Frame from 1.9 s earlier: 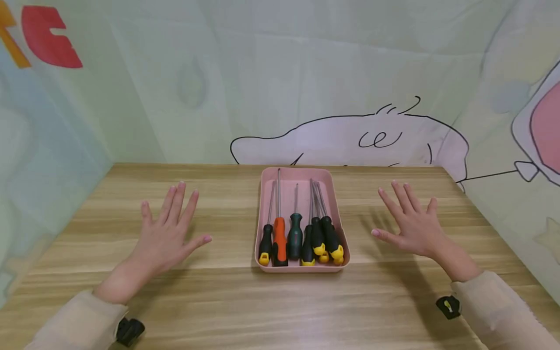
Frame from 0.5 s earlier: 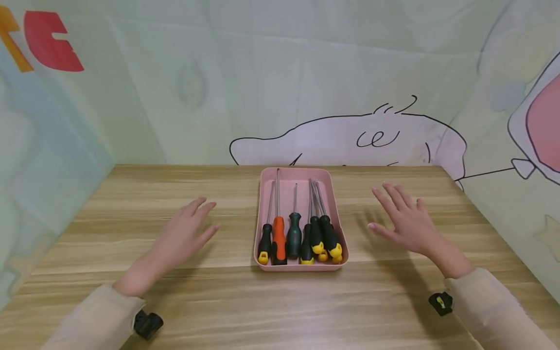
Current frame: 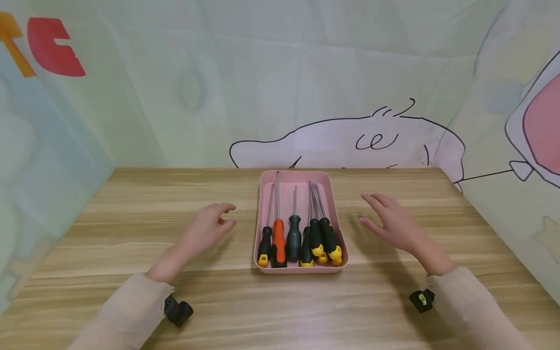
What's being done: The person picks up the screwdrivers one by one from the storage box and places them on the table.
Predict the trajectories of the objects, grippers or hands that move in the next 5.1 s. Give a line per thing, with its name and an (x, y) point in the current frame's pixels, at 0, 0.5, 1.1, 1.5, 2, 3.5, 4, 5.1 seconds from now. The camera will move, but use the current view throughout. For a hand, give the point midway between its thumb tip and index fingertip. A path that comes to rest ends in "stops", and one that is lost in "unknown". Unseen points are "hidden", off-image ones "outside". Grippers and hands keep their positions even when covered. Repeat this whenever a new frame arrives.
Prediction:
left hand: (226, 213) (240, 210) (250, 204) stops
right hand: (349, 207) (340, 205) (327, 206) (323, 205) (317, 204) (306, 223) (307, 212) (310, 210)

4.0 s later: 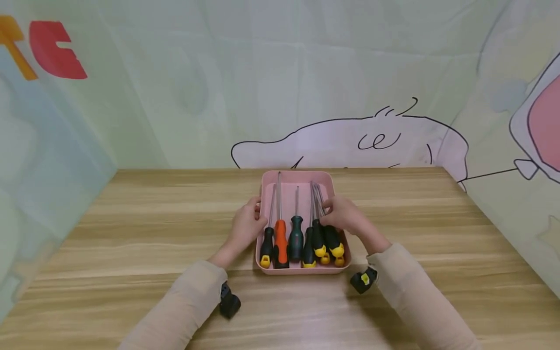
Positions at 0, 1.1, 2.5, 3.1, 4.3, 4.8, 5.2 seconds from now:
black and yellow screwdriver: (327, 226) (328, 222) (331, 211) (335, 200) (359, 198) (371, 203) (376, 210)
right hand: (309, 213) (312, 211) (315, 200) (319, 189) (344, 187) (357, 192) (360, 199)

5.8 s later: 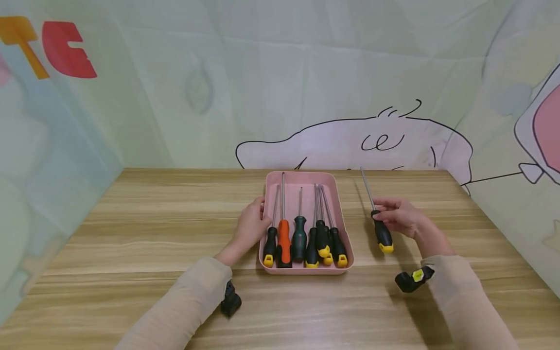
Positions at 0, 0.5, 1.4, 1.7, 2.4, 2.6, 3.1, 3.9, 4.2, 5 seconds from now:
black and yellow screwdriver: (377, 220) (376, 225) (373, 226) (373, 227) (367, 226) stops
right hand: (358, 208) (359, 214) (354, 218) (355, 218) (356, 215) (356, 213) (353, 207) (338, 198) (331, 197) (315, 197)

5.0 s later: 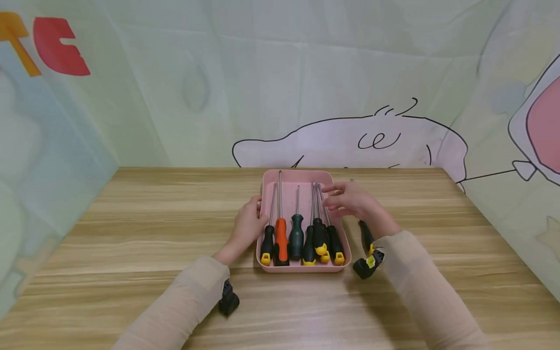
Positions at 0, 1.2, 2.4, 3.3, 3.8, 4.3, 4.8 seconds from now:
right hand: (312, 196) (286, 199) (271, 207) (267, 212) (266, 214) (265, 211) (265, 206)

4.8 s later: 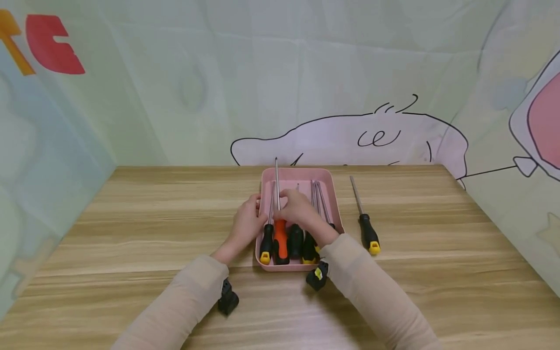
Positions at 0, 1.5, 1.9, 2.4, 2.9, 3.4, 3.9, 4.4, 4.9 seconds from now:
orange and black screwdriver: (280, 220) (290, 212) (298, 210) (308, 212) (319, 211) (332, 209) (346, 207) (362, 208) (372, 210)
right hand: (265, 205) (271, 191) (278, 189) (286, 191) (301, 190) (315, 189) (329, 189) (343, 190) (354, 193)

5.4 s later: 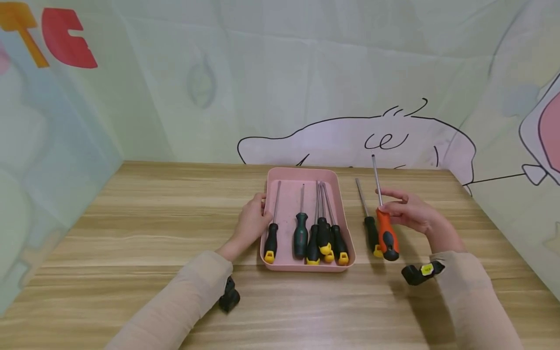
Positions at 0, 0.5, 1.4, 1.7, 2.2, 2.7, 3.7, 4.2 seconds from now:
right hand: (366, 200) (369, 205) (368, 210) (368, 211) (367, 213) (366, 215) (370, 206) (360, 197)

